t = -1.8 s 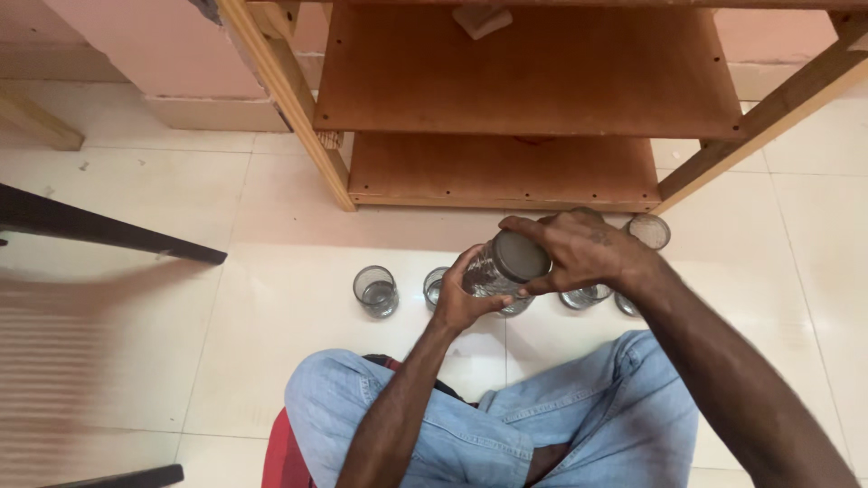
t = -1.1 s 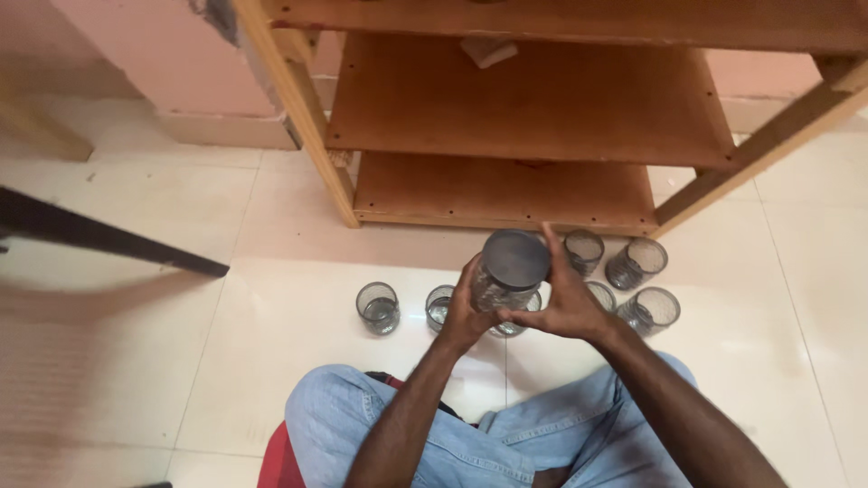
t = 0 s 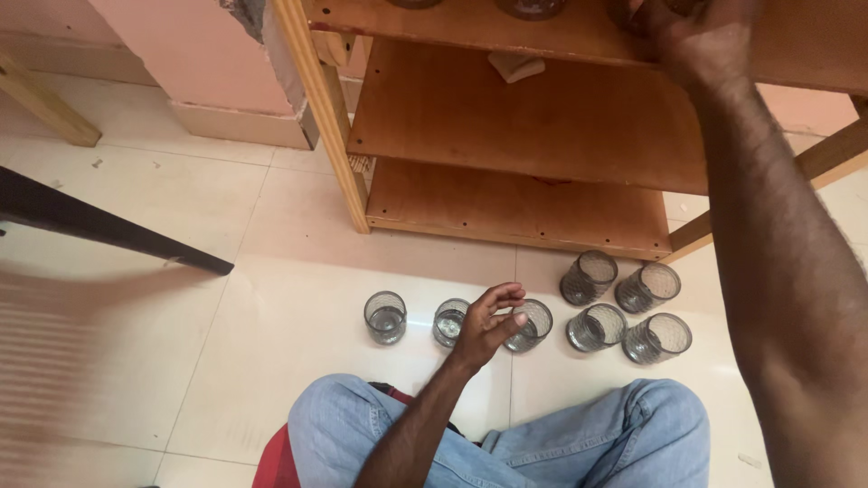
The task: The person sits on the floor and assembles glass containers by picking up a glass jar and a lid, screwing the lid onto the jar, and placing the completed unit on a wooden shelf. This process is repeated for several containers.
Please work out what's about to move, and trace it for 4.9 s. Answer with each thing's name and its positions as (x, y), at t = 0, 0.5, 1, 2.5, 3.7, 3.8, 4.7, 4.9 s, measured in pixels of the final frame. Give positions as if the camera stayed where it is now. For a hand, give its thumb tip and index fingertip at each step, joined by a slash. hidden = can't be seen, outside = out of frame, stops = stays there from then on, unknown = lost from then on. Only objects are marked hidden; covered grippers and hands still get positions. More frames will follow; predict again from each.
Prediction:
textured glass jar: (651, 11) (649, 15) hidden hidden hidden hidden (663, 28) hidden
textured glass jar: (589, 277) (589, 277) (589, 277) (595, 275) (629, 281) (628, 288) (576, 288) (572, 287)
left hand: (523, 319)/(520, 288) (521, 319)/(519, 290) (524, 323)/(522, 294) (581, 267)/(551, 263) (602, 268)/(588, 265) (609, 299)/(587, 272) (571, 332)/(543, 274) (568, 330)/(541, 274)
right hand: (646, 6)/outside (660, 1)/outside (673, 82)/(728, 47) (600, 266)/(606, 284) (643, 265)/(621, 271) (648, 266)/(619, 274) (615, 289)/(568, 285) (603, 298)/(553, 289)

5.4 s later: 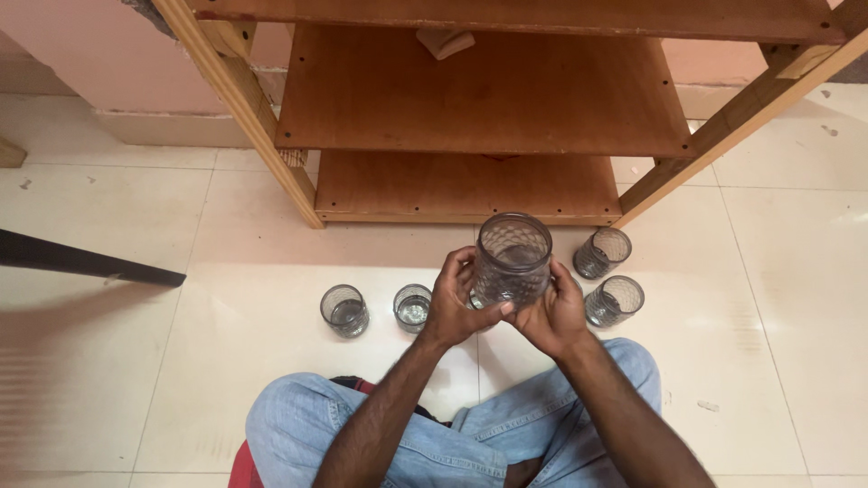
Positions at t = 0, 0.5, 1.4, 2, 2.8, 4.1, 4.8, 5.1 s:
textured glass jar: (511, 262) (496, 261) (502, 265) (506, 274) (507, 280) (500, 285) stops
round gray metal lid: hidden (573, 248) (567, 232) (550, 260) (550, 269) (536, 268) (527, 279) (526, 280)
left hand: (507, 306)/(484, 249) (490, 300)/(469, 246) (491, 302)/(474, 244) (495, 310)/(483, 249) (490, 315)/(487, 251) (468, 302)/(481, 257) (450, 278)/(472, 258) (453, 276)/(477, 259)
right hand: (551, 259)/(506, 254) (620, 226)/(552, 219) (570, 263)/(556, 193) (567, 303)/(526, 232) (571, 312)/(523, 250) (528, 306)/(526, 227) (538, 315)/(504, 252) (540, 319)/(499, 258)

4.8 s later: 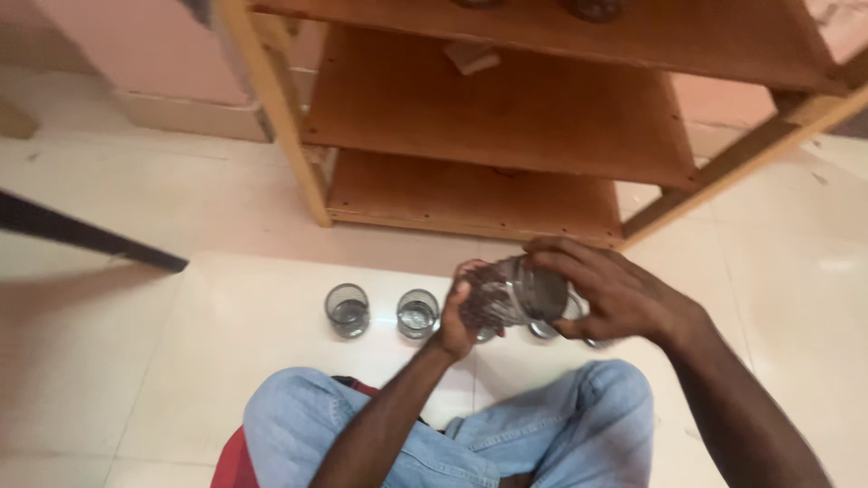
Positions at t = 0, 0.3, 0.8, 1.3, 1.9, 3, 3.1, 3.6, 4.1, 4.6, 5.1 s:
textured glass jar: (505, 293) (505, 293) (502, 293) (505, 295) (503, 296) (509, 273) (507, 273) (513, 277) stops
round gray metal lid: (545, 289) (543, 289) (542, 286) (547, 287) (545, 289) (549, 264) stops
right hand: (553, 325)/(525, 260) (554, 329)/(518, 266) (536, 326)/(528, 243) (534, 322)/(544, 243) (536, 336)/(527, 246) (561, 313)/(523, 249) (560, 313)/(521, 248) (562, 308)/(510, 236) (556, 310)/(516, 228) (537, 316)/(536, 224) (553, 313)/(553, 203)

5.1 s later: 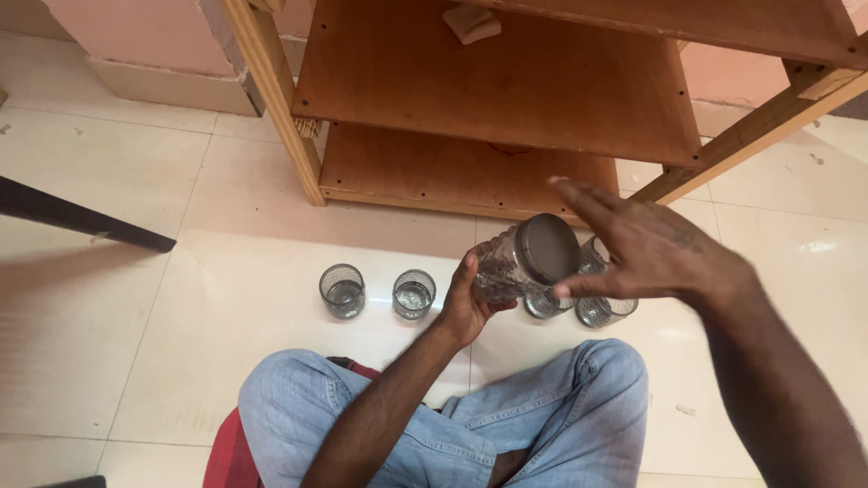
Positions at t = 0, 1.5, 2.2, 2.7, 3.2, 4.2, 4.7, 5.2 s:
textured glass jar: (514, 263) (514, 265) (509, 269) (508, 273) (497, 272) (498, 275) (504, 272) (510, 280)
round gray metal lid: (549, 249) (550, 250) (544, 255) (541, 261) (529, 261) (532, 265) (539, 256) (545, 262)
left hand: (468, 255)/(500, 244) (469, 259)/(495, 247) (466, 260)/(497, 250) (465, 253)/(508, 254) (453, 254)/(499, 258) (455, 251)/(502, 261) (462, 253)/(507, 268) (469, 252)/(517, 273)
right hand: (558, 296)/(560, 184) (531, 296)/(549, 215) (531, 296)/(539, 213) (560, 309)/(507, 238) (526, 299)/(513, 221) (541, 309)/(504, 229) (521, 294)/(531, 218) (551, 315)/(509, 234)

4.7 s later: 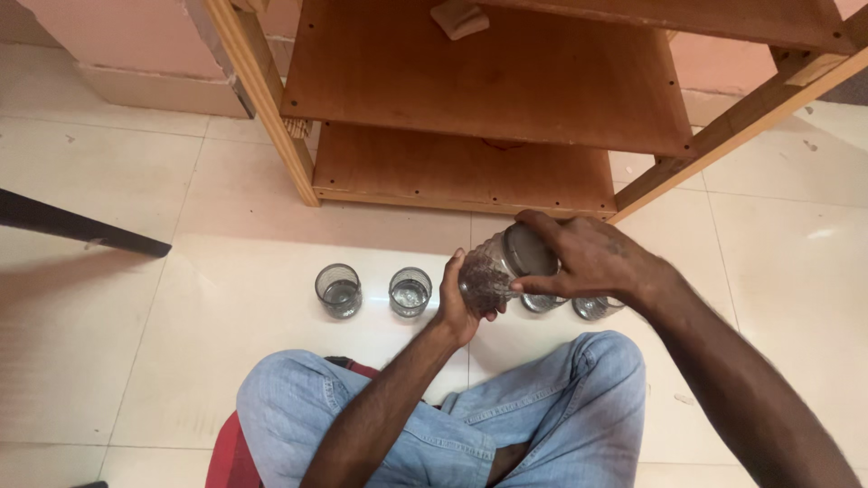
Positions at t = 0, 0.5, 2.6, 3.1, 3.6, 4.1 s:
left hand: (456, 251)/(502, 264) (463, 249)/(512, 269) (458, 257)/(504, 271) (459, 258)/(503, 272) (456, 257)/(500, 271) (467, 265)/(502, 281)
right hand: (514, 290)/(523, 214) (545, 311)/(500, 230) unknown

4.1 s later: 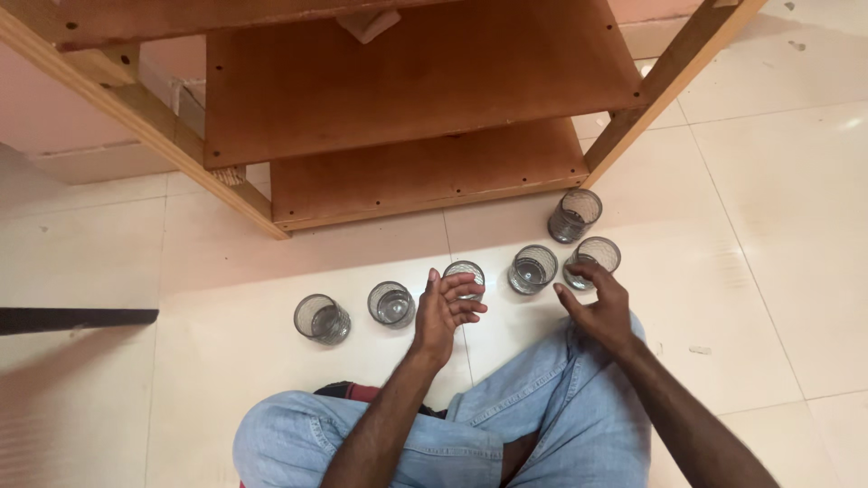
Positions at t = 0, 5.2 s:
right hand: (561, 284)/(575, 263) (572, 24)/outside

